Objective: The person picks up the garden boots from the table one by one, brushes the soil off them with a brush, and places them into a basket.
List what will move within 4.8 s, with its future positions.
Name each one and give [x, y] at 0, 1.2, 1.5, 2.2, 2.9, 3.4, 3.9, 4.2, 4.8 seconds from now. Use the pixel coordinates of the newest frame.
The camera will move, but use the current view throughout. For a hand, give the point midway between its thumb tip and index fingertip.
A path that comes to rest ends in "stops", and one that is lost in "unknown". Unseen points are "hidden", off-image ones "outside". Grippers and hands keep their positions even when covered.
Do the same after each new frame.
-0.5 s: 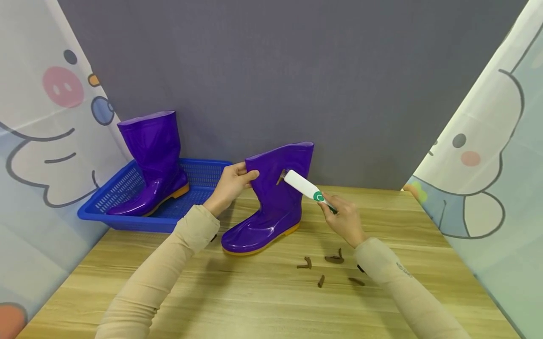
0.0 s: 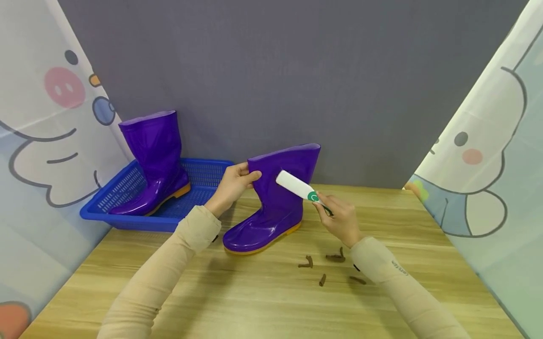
white brush with green handle: [305, 191] [314, 196] [314, 194] [312, 198] [308, 189] [321, 198] [319, 192] [326, 196] [335, 220]
brown piece of soil: hidden [288, 176] [289, 174] [290, 176] [284, 168] [287, 187] [274, 256] stops
right hand: [318, 201] [326, 205] [326, 203] [325, 207] [322, 199] [333, 207] [331, 203] [335, 211] [346, 233]

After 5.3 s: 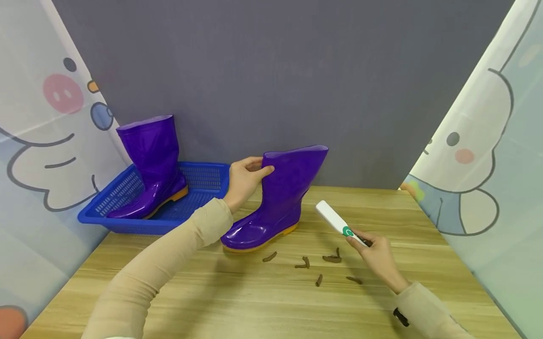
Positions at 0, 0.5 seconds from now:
purple rubber boot: [279, 202] [282, 189]
left hand: [269, 162] [283, 143]

